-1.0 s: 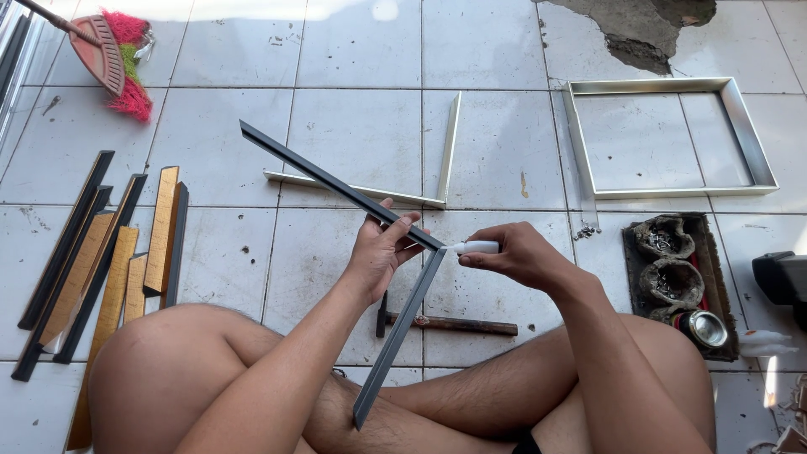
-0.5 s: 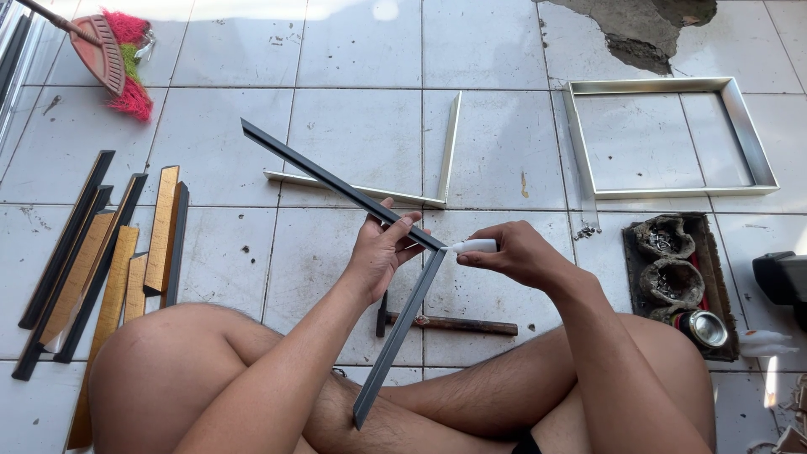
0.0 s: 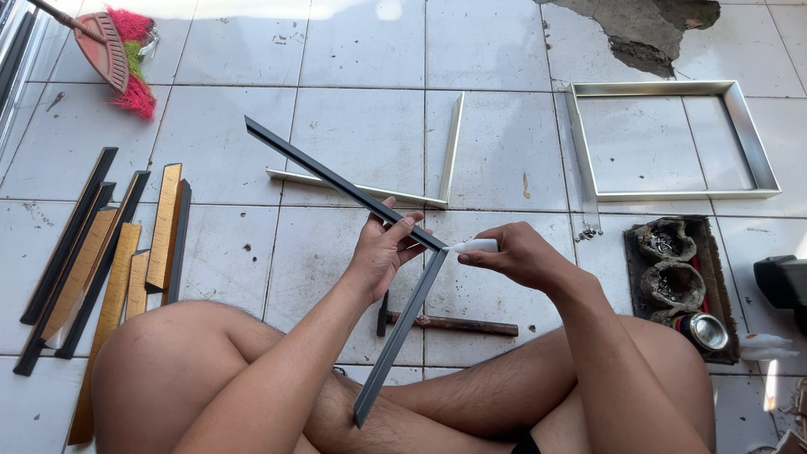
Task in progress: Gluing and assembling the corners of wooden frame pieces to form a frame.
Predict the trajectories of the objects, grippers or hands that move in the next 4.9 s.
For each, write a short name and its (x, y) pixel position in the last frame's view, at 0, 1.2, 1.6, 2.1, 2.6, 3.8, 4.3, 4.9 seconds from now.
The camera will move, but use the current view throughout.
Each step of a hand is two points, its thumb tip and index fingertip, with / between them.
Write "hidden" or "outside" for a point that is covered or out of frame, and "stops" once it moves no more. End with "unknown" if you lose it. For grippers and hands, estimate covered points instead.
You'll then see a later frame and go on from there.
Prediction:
L-shaped frame half, black and pale gold: (375, 204) (373, 205) (373, 205) (372, 206) (373, 206) (370, 209) (374, 211) (346, 211)
small white glue bottle: (479, 246) (482, 245) (482, 245) (482, 244) (502, 228) hidden (510, 232) (510, 232)
left hand: (408, 223)/(386, 203) (407, 222)/(386, 203) (407, 222)/(386, 202) (406, 222)/(385, 201) (405, 219)/(385, 203) (403, 220)/(388, 208) (404, 219)/(393, 205) (390, 209)/(372, 218)
right hand: (465, 262)/(467, 258) (465, 260)/(470, 258) (465, 260)/(471, 258) (465, 259)/(471, 258) (482, 232)/(481, 238) (452, 222)/(455, 231) (450, 215)/(456, 215) (409, 265)/(431, 210)

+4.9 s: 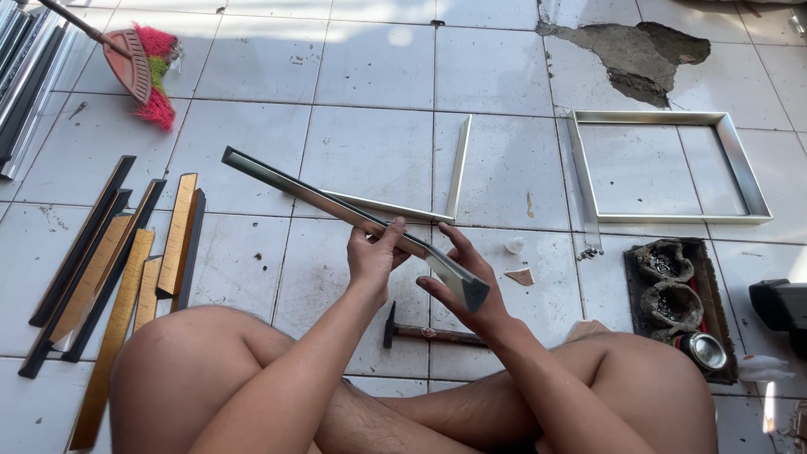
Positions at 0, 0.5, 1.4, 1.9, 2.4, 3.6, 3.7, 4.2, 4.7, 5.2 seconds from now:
L-shaped frame half, black and pale gold: (359, 219) (385, 212) (390, 218) (394, 227) (403, 249) (389, 234) (395, 233) (432, 203) (418, 209) (428, 222)
L-shaped frame half, silvery gold: (411, 213) (411, 213) (411, 213) (411, 213) (411, 213) (411, 213) (411, 213) (386, 233) (321, 229) (313, 205)
left hand: (400, 220)/(383, 228) (423, 219)/(417, 230) (416, 223)/(406, 229) (409, 230)/(401, 236) (414, 253)/(406, 250) (405, 229)/(392, 231) (417, 229)/(402, 230) (425, 236)/(402, 213) (394, 238)/(400, 229) (437, 226)/(442, 211)
right hand: (419, 273)/(441, 221) (470, 242)/(453, 240) (467, 232)/(455, 247) (471, 246)/(458, 258) (485, 262)/(472, 272) (444, 235)/(444, 235) (458, 232)/(452, 234) (502, 216)/(486, 223) (492, 214)/(475, 224) (497, 207)/(479, 226)

